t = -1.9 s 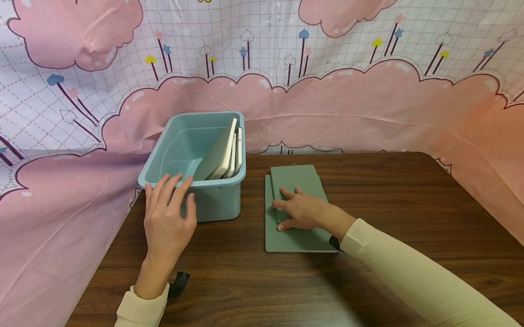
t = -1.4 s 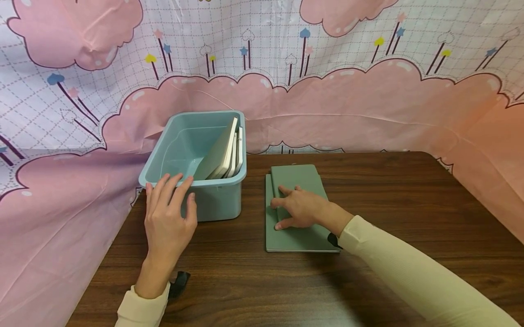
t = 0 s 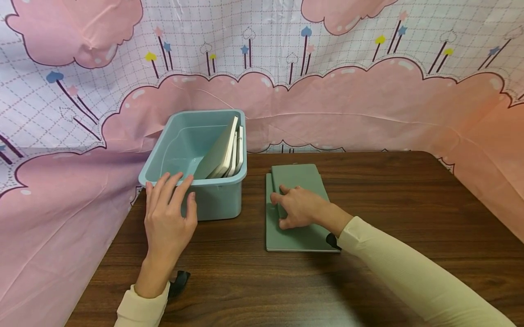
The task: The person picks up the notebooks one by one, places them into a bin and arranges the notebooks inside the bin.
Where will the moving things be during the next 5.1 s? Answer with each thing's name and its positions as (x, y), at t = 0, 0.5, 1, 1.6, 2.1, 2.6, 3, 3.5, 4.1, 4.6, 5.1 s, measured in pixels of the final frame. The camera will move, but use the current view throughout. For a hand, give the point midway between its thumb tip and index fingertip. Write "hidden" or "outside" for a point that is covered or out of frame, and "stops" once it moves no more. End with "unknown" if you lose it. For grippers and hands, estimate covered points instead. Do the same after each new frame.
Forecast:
small green notebook: (301, 192) (301, 191) (302, 190) (303, 189) (305, 186) (309, 179) (316, 174) (324, 170) (327, 168) (322, 167) (318, 163)
right hand: (280, 212) (281, 207) (285, 199) (289, 194) (291, 188) (302, 175) (318, 164) (332, 160) (337, 157) (337, 155) (332, 150)

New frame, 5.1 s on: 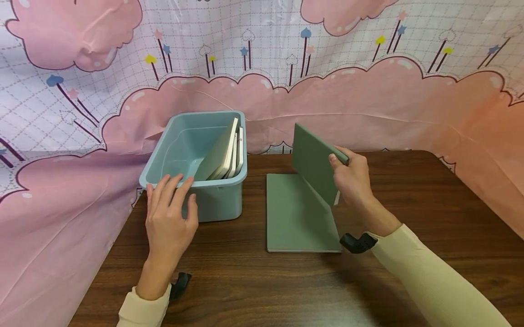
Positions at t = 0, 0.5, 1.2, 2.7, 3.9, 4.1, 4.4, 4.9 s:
small green notebook: (318, 163) (313, 155) (310, 135) (302, 100) (267, 110) (256, 113) (252, 114) (244, 113)
right hand: (332, 151) (329, 142) (328, 122) (321, 85) (285, 98) (272, 102) (266, 105) (259, 111)

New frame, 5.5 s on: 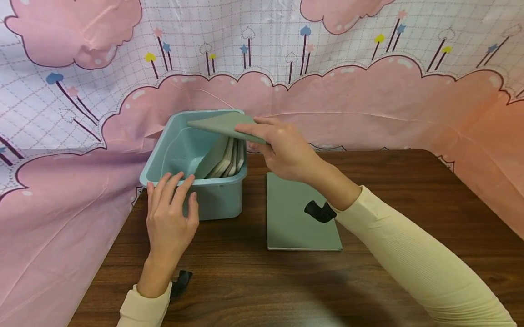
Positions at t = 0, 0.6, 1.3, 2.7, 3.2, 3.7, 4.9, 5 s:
small green notebook: (237, 127) (248, 133) (242, 134) (206, 160) stops
right hand: (249, 137) (252, 153) (253, 154) (240, 154) (243, 152) (247, 161) unknown

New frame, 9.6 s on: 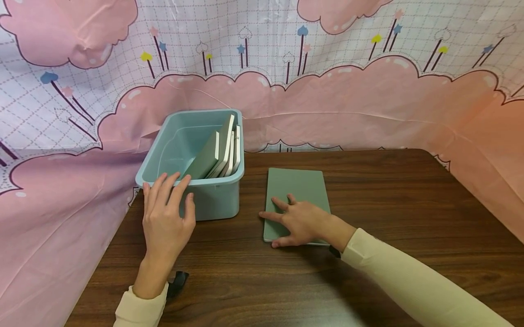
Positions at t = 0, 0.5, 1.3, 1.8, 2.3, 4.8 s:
right hand: (270, 227) (280, 217) (298, 203) (302, 202) (307, 209) (318, 192)

